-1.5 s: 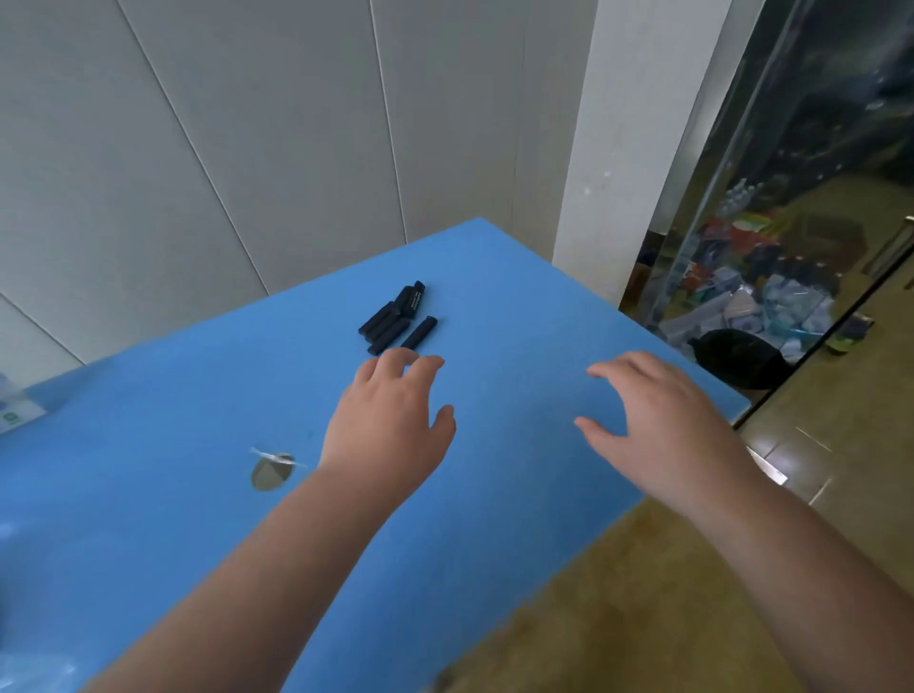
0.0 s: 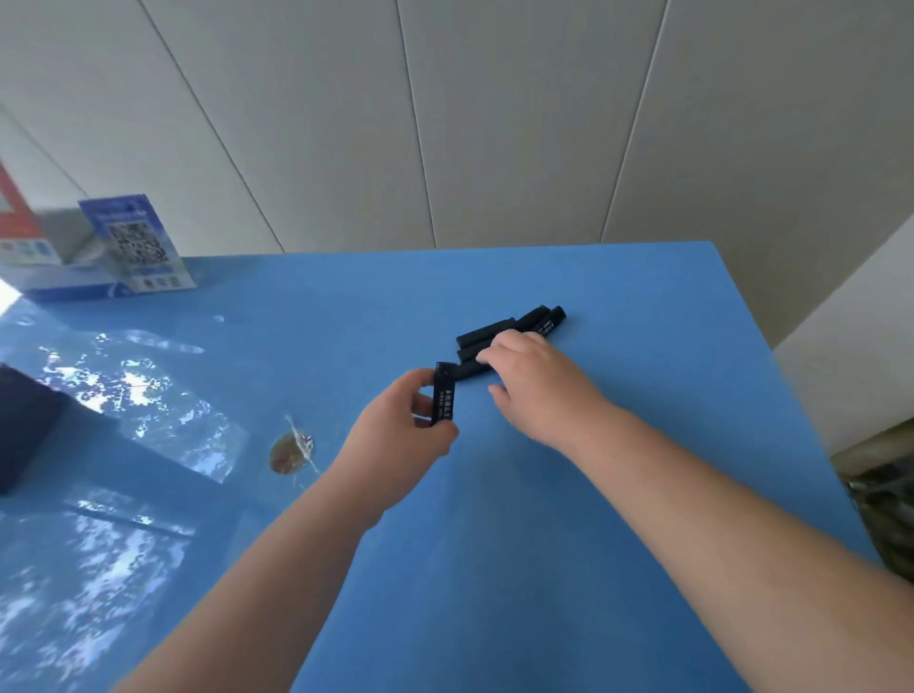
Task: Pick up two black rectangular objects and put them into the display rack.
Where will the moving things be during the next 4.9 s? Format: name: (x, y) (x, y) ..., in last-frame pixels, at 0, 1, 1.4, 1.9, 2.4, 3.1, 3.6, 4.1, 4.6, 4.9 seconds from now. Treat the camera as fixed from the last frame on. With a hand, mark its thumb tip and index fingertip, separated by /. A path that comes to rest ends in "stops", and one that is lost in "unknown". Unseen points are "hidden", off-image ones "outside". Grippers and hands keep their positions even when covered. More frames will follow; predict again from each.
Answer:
black lighter: (443, 393) (434, 409) (372, 444) outside outside outside outside outside hidden hidden
black lighter: (473, 369) (553, 443) (468, 483) outside outside outside outside outside outside outside
left hand: (451, 425)/(456, 378) (441, 408)/(442, 388) (377, 430)/(383, 417) outside outside outside outside outside outside outside
right hand: (499, 380)/(490, 365) (536, 406)/(541, 415) (473, 417)/(473, 413) (80, 590)/(44, 592) outside outside outside outside outside outside

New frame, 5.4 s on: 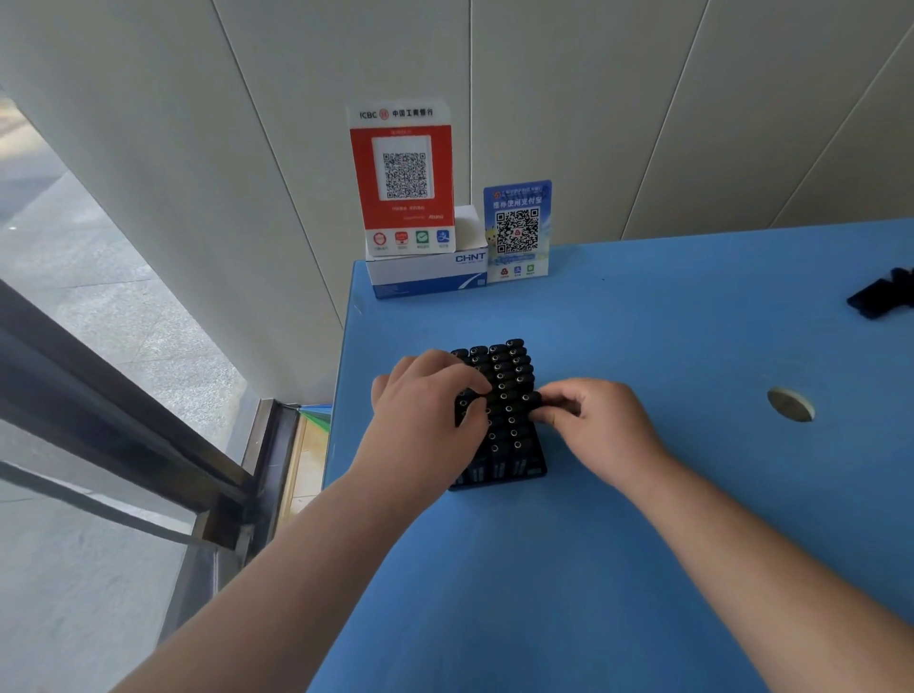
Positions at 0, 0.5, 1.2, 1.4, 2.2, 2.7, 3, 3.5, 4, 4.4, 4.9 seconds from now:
black lighter: (880, 304) (880, 304) (880, 304) (880, 304) (880, 304) (880, 304) (880, 304) (873, 302) (903, 306) outside outside
black lighter: (913, 286) (913, 286) (913, 286) (913, 286) (913, 286) (913, 286) (913, 286) (913, 286) (908, 292) (901, 307) outside
left hand: (477, 398)/(490, 388) (501, 407)/(498, 362) (903, 512)/outside outside outside outside outside (877, 305)/(862, 302) (913, 310)/(912, 319) outside outside
right hand: (529, 411)/(519, 408) (589, 442)/(596, 408) outside outside outside outside outside outside outside outside outside

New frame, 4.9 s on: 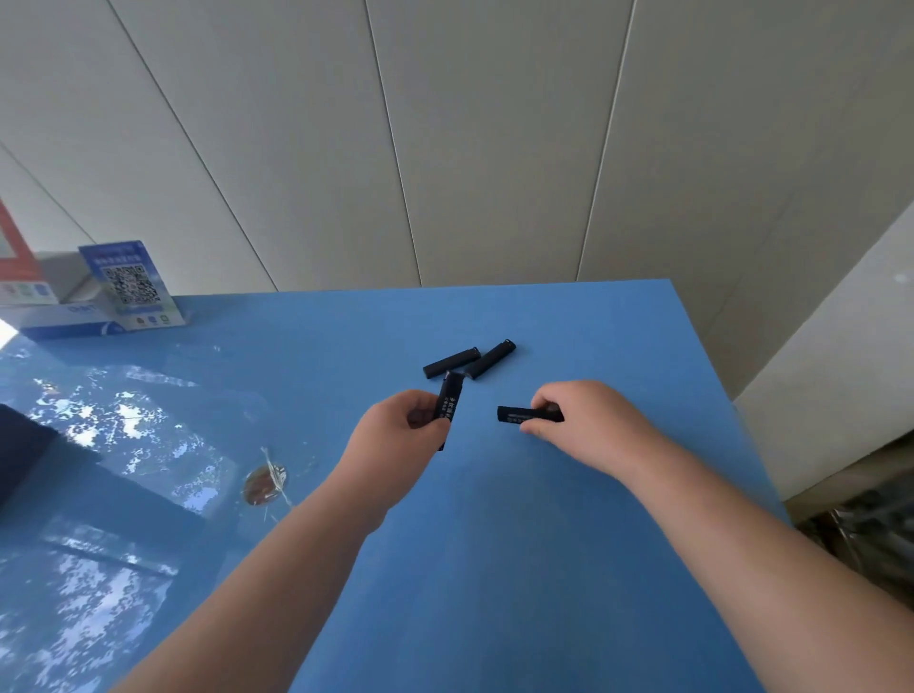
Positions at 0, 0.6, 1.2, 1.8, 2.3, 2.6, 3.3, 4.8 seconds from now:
black lighter: (447, 407) (416, 441) (74, 605) outside outside outside outside hidden
black lighter: (528, 416) (516, 435) (178, 573) outside outside outside outside outside
left hand: (440, 423)/(456, 410) (417, 444)/(425, 429) (56, 605)/(60, 585) outside outside outside outside outside
right hand: (526, 421)/(543, 423) (508, 430)/(502, 441) (150, 585)/(121, 577) outside outside outside outside outside

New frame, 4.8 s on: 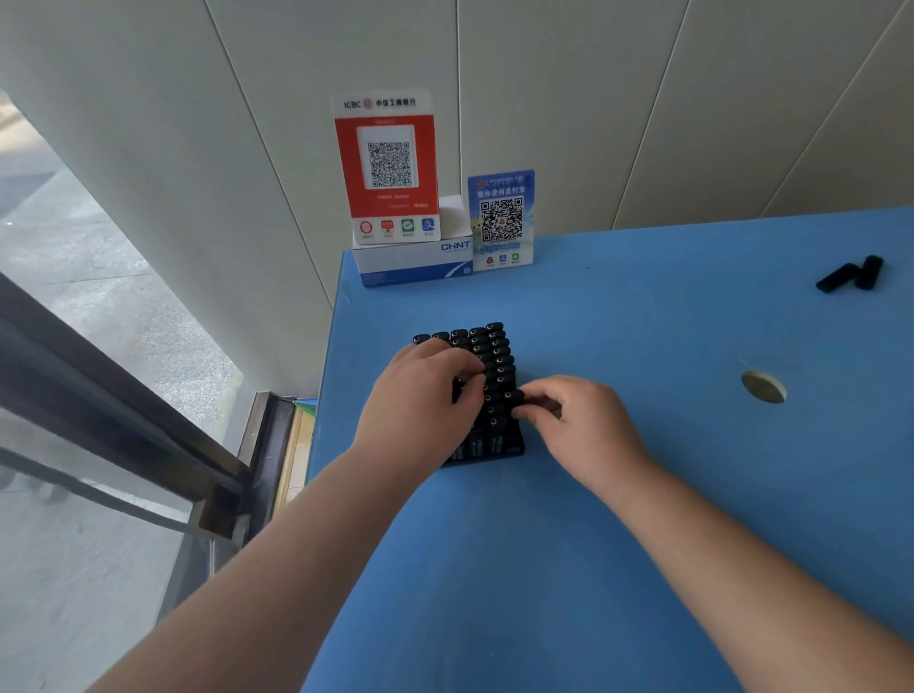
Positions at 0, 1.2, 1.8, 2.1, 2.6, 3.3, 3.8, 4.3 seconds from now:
black lighter: (837, 277) (837, 277) (837, 277) (837, 277) (837, 277) (847, 271) (830, 284) (870, 283)
left hand: (476, 374)/(483, 367) (905, 497)/(889, 418) outside outside outside (870, 291)/(856, 267) (833, 292)/(843, 296) (894, 297)/(909, 278)
right hand: (514, 410)/(509, 392) outside outside outside outside outside outside (869, 281)/(862, 280)

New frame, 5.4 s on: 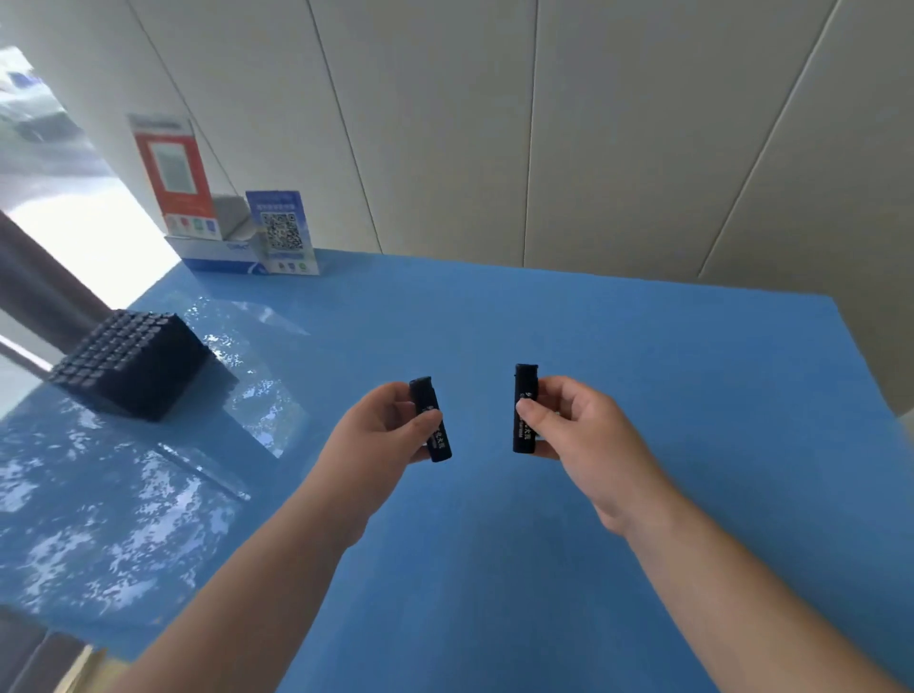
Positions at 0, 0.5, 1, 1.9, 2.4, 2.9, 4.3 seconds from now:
black lighter: (430, 419) (183, 466) outside (95, 364) (104, 375) hidden hidden
black lighter: (526, 409) (272, 438) (68, 470) (120, 382) (121, 392) stops
left hand: (433, 414)/(436, 401) (181, 457)/(173, 441) outside (96, 357)/(100, 345) (104, 371)/(102, 378) (94, 367)/(115, 377) (86, 363)/(118, 374)
right hand: (521, 400)/(513, 397) (268, 430)/(266, 425) (65, 460)/(64, 457) (119, 378)/(113, 371) (119, 387)/(114, 378) (118, 399)/(108, 388) (122, 397)/(118, 392)

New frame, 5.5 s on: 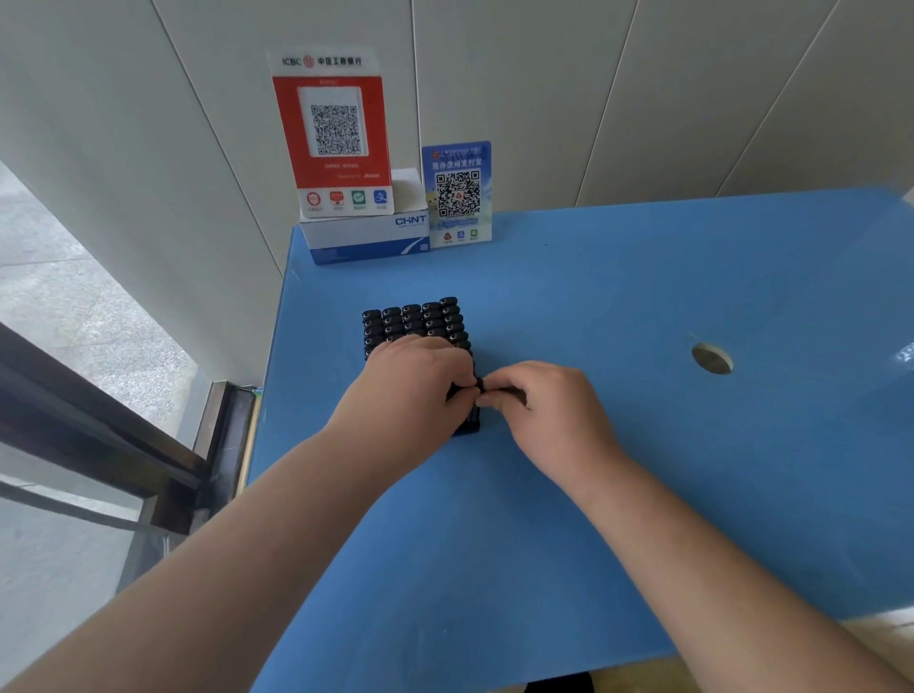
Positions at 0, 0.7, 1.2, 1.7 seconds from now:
black lighter display rack: (420, 366) (420, 366) (414, 361) (373, 300)
left hand: (473, 383)/(467, 387) (419, 437)/(359, 345) (405, 434)/(388, 377) (365, 356)/(349, 318)
right hand: (483, 394)/(478, 391) (467, 442)/(475, 386) (446, 427)/(447, 389) (401, 357)/(405, 326)

